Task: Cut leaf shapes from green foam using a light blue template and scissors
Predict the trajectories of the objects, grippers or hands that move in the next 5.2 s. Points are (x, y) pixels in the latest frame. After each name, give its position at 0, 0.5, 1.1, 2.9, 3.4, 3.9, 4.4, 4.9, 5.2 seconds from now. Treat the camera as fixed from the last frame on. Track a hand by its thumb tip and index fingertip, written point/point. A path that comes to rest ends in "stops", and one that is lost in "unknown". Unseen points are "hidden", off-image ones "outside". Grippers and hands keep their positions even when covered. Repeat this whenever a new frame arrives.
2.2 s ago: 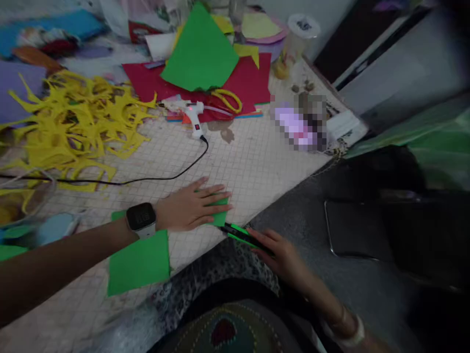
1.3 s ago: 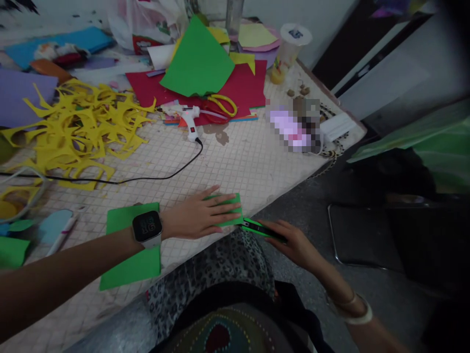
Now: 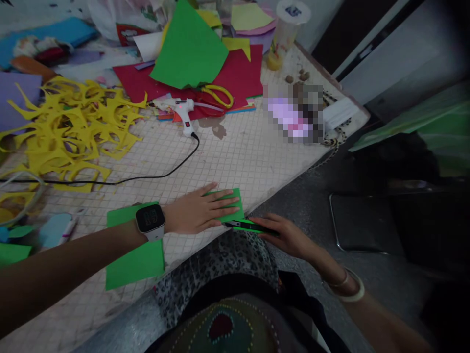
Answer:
green and black utility knife: (248, 227) (245, 230) (273, 248) (253, 153) stops
small green foam piece: (228, 205) (229, 205) (226, 209) (203, 172) stops
green foam sheets: (134, 249) (134, 249) (134, 249) (116, 255) (72, 275) (135, 251) (173, 223) (180, 196) (150, 215)
left hand: (222, 224)/(240, 212) (222, 221)/(241, 212) (223, 228)/(238, 204) (152, 272)/(153, 254) (106, 274)/(99, 255) (149, 250)/(150, 231) (173, 223)/(181, 206) (178, 201)/(178, 190) (176, 201)/(173, 188)
right hand: (258, 235)/(247, 221) (254, 239)/(242, 224) (285, 257)/(273, 243) (95, 273)/(68, 306) (145, 233)/(143, 223) (170, 230)/(160, 229) (197, 214)/(188, 213) (205, 191)/(202, 196) (187, 227)/(166, 212)

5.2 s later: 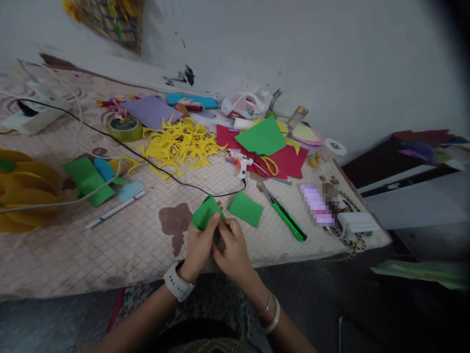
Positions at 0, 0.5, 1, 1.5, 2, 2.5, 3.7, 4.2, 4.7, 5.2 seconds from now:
green and black utility knife: (284, 215) (284, 215) (284, 215) (284, 215) (284, 215) (284, 215) (281, 209) (276, 250) (253, 267) (244, 273)
green foam sheets: (208, 215) (216, 231) (216, 226) (214, 225) (210, 221) (219, 241) (215, 216) (215, 231) (216, 234) (218, 242)
left hand: (221, 216)/(220, 206) (225, 237)/(235, 223) (228, 218)/(234, 216) (219, 202)/(227, 205) (210, 198)/(220, 199) (213, 226)/(210, 233) (202, 232)/(212, 228) (213, 248)/(225, 218) (214, 253)/(228, 230) (214, 255)/(233, 251)
right hand: (214, 241)/(210, 219) (212, 234)/(205, 228) (208, 230)/(206, 224) (218, 216)/(227, 229) (220, 216)/(235, 228) (225, 235)/(242, 245) (284, 219)/(288, 214) (283, 261)/(281, 253) (261, 278)/(259, 268) (256, 288)/(248, 270)

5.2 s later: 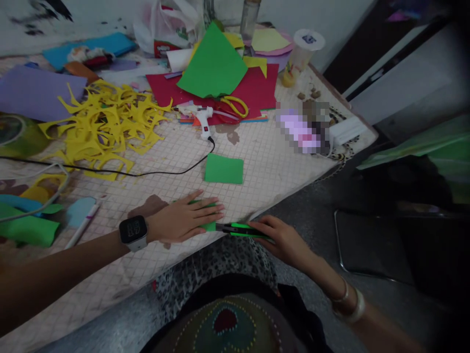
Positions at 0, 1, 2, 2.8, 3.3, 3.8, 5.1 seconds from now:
green and black utility knife: (242, 230) (234, 236) (236, 237) (246, 228) (242, 229) (240, 233) (291, 181)
green foam sheets: (206, 218) (205, 219) (213, 213) (215, 211) (216, 211) (215, 211) (217, 215)
left hand: (206, 231)/(225, 218) (207, 230)/(224, 219) (219, 230)/(234, 215) (206, 230)/(222, 216) (206, 230)/(223, 220) (205, 230)/(224, 221) (222, 232)/(225, 215)
right hand: (257, 238)/(246, 226) (248, 246)/(236, 231) (251, 248)/(236, 231) (259, 233)/(243, 222) (255, 235)/(239, 223) (252, 240)/(238, 228) (296, 196)/(293, 188)

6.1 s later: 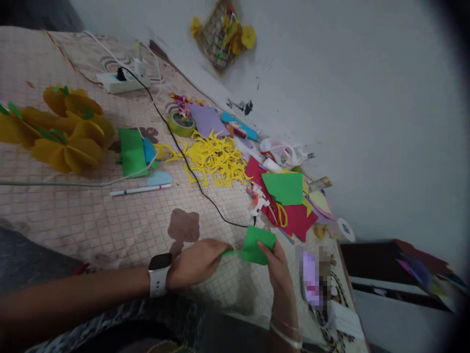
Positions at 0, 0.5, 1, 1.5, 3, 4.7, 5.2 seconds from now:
green and black utility knife: (275, 286) (270, 261) stops
green foam sheets: (231, 254) (236, 243) (228, 250) (207, 229) (189, 211) (248, 253) (248, 253)
left hand: (231, 258)/(234, 246) (232, 248)/(240, 241) (233, 253)/(239, 240) (218, 227)/(227, 211) (189, 187)/(195, 194) unknown
right hand: (259, 239)/(256, 234) (236, 242)/(238, 230) (228, 252)/(223, 244) (205, 239)/(201, 243) (197, 216)/(198, 219) (256, 242)/(258, 243) (197, 194)/(196, 189)

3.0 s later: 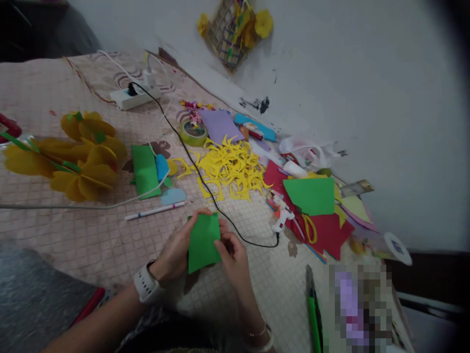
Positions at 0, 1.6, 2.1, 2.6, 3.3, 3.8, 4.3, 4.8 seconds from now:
green foam sheets: (204, 241) (273, 279) stops
right hand: (214, 241)/(215, 243) (281, 264)/(284, 264) (212, 210)/(211, 204) (220, 201)/(219, 194) (253, 167)/(255, 161) (218, 204)/(218, 198) (224, 199)/(223, 193) (255, 161)/(257, 155)

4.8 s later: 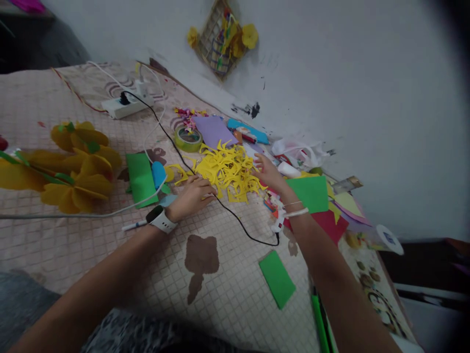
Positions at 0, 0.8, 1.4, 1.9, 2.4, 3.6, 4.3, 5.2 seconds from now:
left hand: (217, 199)/(220, 190) (218, 196)/(220, 187) (207, 186)/(220, 190) (204, 184)/(219, 186) (216, 197)/(219, 188) (216, 198)/(219, 188) (211, 191)/(208, 180) (238, 312)/(219, 333)
right hand: (251, 164)/(252, 158) (230, 190)/(226, 191) (209, 195)/(206, 194) (215, 168)/(212, 165) (239, 185)/(236, 182) (273, 225)/(278, 230) (275, 243)/(276, 240) (289, 269)/(289, 277)

